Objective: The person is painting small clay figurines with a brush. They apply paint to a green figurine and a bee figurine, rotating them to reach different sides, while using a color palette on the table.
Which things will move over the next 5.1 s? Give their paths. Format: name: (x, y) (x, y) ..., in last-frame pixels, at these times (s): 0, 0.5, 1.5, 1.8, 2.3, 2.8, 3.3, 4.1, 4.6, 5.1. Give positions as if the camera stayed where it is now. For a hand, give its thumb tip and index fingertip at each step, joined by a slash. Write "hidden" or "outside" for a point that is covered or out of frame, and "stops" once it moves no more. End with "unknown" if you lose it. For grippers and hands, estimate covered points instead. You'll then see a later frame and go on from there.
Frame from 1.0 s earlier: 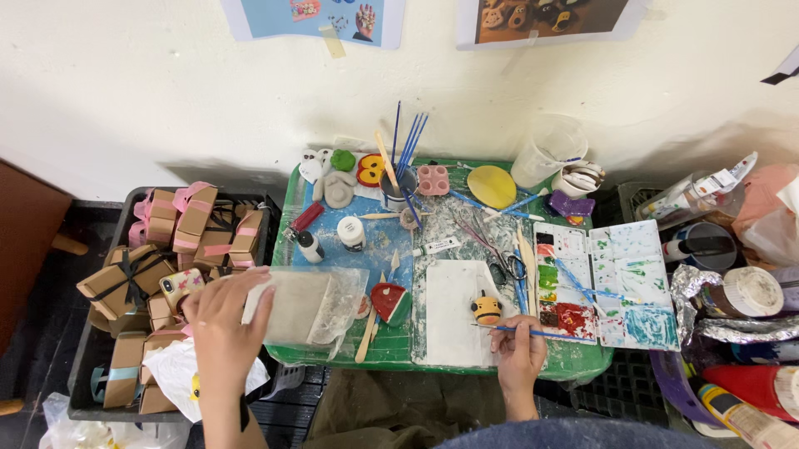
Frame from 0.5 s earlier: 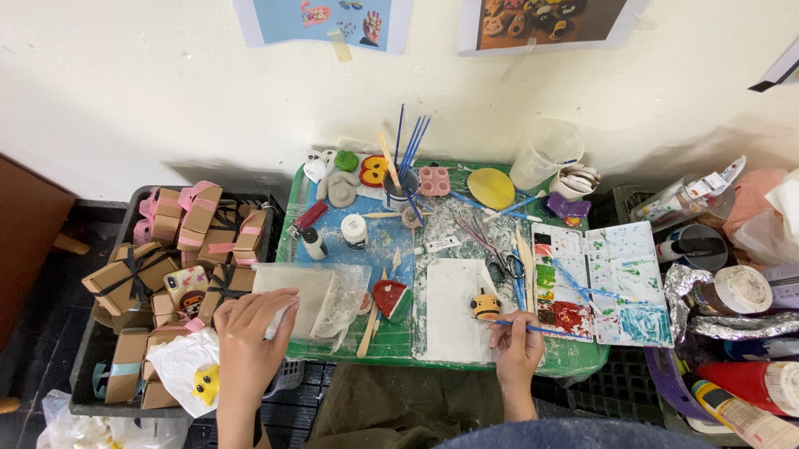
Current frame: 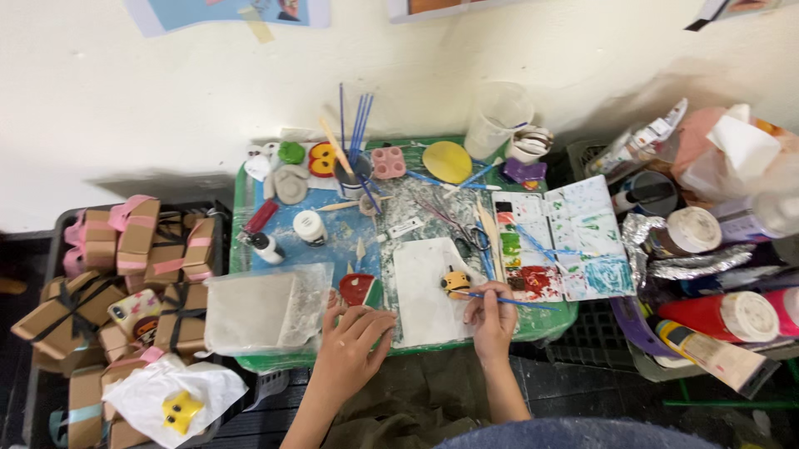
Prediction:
blue paintbrush: (507, 301) (515, 302) (498, 338) (485, 317) (490, 308) (482, 292) (471, 308) (376, 155) stops
red and green clay watermelon slice: (361, 292) (361, 292) (372, 293) (370, 297) (402, 304) (404, 308) (403, 305) stops
left hand: (386, 332)/(391, 322) (431, 327)/(433, 317) (378, 313)/(365, 270) (372, 311)/(369, 267) (397, 332)/(411, 286) (428, 314)/(422, 286) (420, 310)/(414, 287) stops
right hand: (491, 292)/(484, 290) (490, 292)/(489, 297) (489, 312)/(483, 299) (470, 297)/(478, 286) (478, 291)/(482, 277) (466, 281)/(474, 264) (458, 290)/(446, 274) (366, 155)/(374, 152) (386, 143)/(384, 150) (378, 150)/(376, 159)

